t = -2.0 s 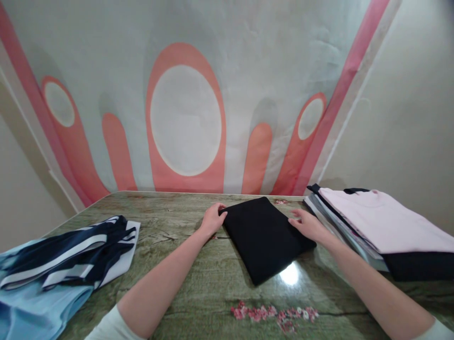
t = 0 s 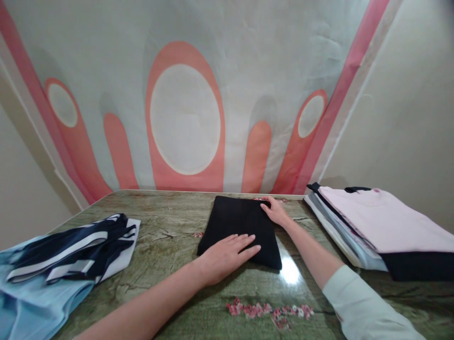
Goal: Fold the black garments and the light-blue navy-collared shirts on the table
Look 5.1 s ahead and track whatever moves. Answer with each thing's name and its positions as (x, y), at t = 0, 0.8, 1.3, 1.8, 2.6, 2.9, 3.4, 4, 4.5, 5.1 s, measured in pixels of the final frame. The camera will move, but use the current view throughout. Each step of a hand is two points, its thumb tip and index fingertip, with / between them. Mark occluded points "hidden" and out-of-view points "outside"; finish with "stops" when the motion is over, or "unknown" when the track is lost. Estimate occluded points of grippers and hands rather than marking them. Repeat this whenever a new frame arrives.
folded black T-shirt: (241, 229) (241, 226) (241, 226) (243, 226) (241, 228) (240, 225) (245, 221) (246, 219) (247, 216) (244, 220)
left hand: (240, 259)/(261, 251) (268, 271)/(270, 245) (266, 271)/(267, 247) (249, 251)/(252, 235) (224, 228)/(225, 215) (223, 227)/(225, 215) (221, 226)/(228, 220) (237, 256)/(247, 235) (227, 239)/(241, 229) (252, 268)/(251, 254)
right hand: (263, 204)/(261, 199) (268, 201)/(262, 200) (273, 197)/(272, 187) (260, 211)/(262, 199) (243, 222)/(243, 209) (228, 251)/(226, 228) (257, 240)/(248, 227) (269, 249)/(254, 225) (266, 243)/(251, 226) (272, 235)/(253, 227)

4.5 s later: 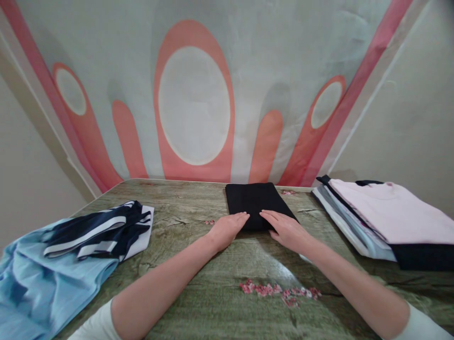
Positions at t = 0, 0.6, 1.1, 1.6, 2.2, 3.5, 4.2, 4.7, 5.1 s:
folded black T-shirt: (257, 205) (254, 209) (258, 209) (264, 208) (263, 212) (267, 209) (267, 210) (261, 213) (261, 214)
left hand: (238, 226)/(251, 217) (262, 252)/(261, 240) (229, 209)/(229, 201) (258, 250)/(248, 232) (248, 229)/(249, 215) (224, 196)/(228, 194) (222, 197)/(226, 194) (220, 197)/(224, 195) (234, 198)/(240, 196)
right hand: (275, 230)/(260, 214) (280, 224)/(261, 216) (268, 223)/(263, 209) (296, 207)/(294, 197) (273, 220)/(271, 206) (239, 212)/(240, 212) (235, 214)/(237, 217) (256, 201)/(254, 198) (274, 196)/(276, 190)

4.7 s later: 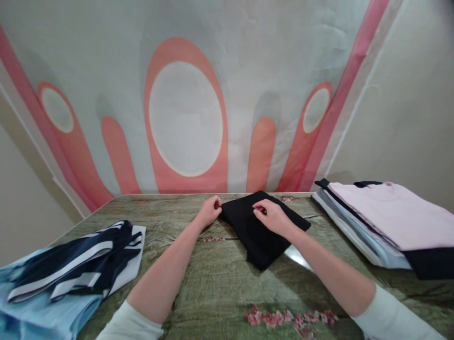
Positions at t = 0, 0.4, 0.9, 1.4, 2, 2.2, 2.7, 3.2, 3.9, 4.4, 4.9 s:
folded black T-shirt: (262, 225) (263, 226) (257, 226) (252, 234) (251, 221) (253, 221) (254, 219) (253, 224) (254, 231) (252, 234) (250, 234)
left hand: (218, 210)/(222, 207) (233, 211)/(238, 208) (231, 216)/(235, 207) (270, 241)/(265, 224) (268, 254)/(273, 233) (256, 250)/(269, 235) (254, 244)/(262, 235) (270, 273)/(265, 238) (258, 263)/(257, 242) (266, 272)/(261, 246) (265, 271)/(261, 246)
right hand: (256, 212)/(254, 209) (275, 205)/(276, 198) (271, 221)/(273, 216) (276, 215)/(274, 214) (280, 218)/(282, 215) (280, 225)/(278, 216) (275, 243)/(261, 233) (269, 271)/(261, 236) (280, 283)/(270, 250) (254, 235)/(246, 220) (272, 198)/(268, 204)

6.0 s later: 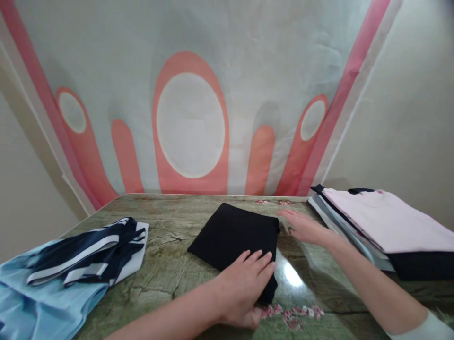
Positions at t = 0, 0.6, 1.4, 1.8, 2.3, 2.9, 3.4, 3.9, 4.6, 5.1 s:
folded black T-shirt: (240, 242) (240, 239) (289, 252) (261, 247) (258, 243) (258, 243) (258, 243) (258, 243) (258, 243) (257, 238)
left hand: (266, 317)/(278, 267) (267, 280)/(271, 259) (233, 199)/(239, 199) (229, 209)/(229, 209) (232, 218)/(234, 206) (249, 234)/(245, 216) (218, 218)/(218, 210) (238, 242)/(237, 225) (253, 283)/(254, 249) (247, 268)/(258, 253)

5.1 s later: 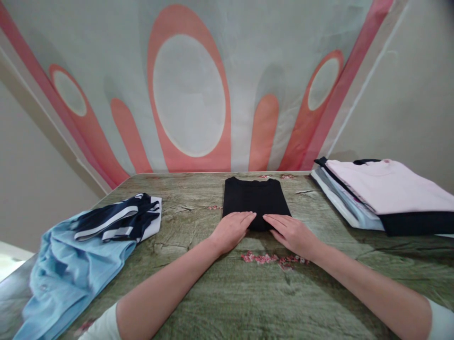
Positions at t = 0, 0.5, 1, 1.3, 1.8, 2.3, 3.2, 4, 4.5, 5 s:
left hand: (247, 229)/(257, 217) (252, 229)/(256, 220) (252, 232)/(258, 220) (251, 233)/(256, 222) (260, 243)/(259, 221) (257, 237)/(257, 221) (251, 208)/(250, 197) (240, 191)/(233, 178) (231, 178)/(228, 181) (239, 184)/(242, 190)
right hand: (274, 230)/(263, 219) (273, 224)/(264, 219) (266, 231)/(258, 220) (268, 229)/(258, 224) (265, 241)/(260, 221) (276, 240)/(279, 215) (270, 200)/(269, 188) (273, 185)/(276, 179) (281, 199)/(284, 189) (276, 197)/(276, 202)

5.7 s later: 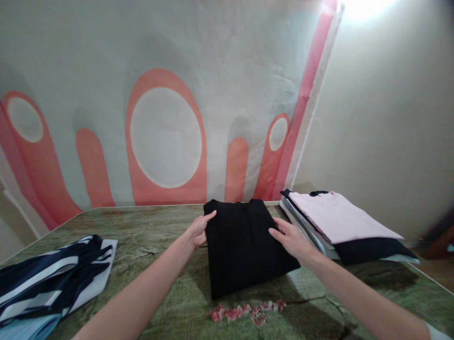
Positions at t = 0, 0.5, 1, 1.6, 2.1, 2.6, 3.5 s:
folded black T-shirt: (245, 244) (347, 205) (342, 212) (306, 218) stops
light-blue shirt with navy striped collar: (35, 291) (35, 291) (35, 291) (35, 291) outside outside (175, 269)
left hand: (219, 214)/(226, 216) (298, 178)/(305, 176) (299, 208)/(303, 209) (209, 261)/(213, 253) (76, 285)/(73, 254) (128, 259)/(131, 254) (183, 263)/(199, 240)
right hand: (270, 229)/(264, 219) (369, 191)/(360, 185) (375, 214)/(374, 215) (248, 248)/(244, 237) (231, 255)/(227, 247) (231, 255)/(226, 248) (233, 247)/(238, 259)

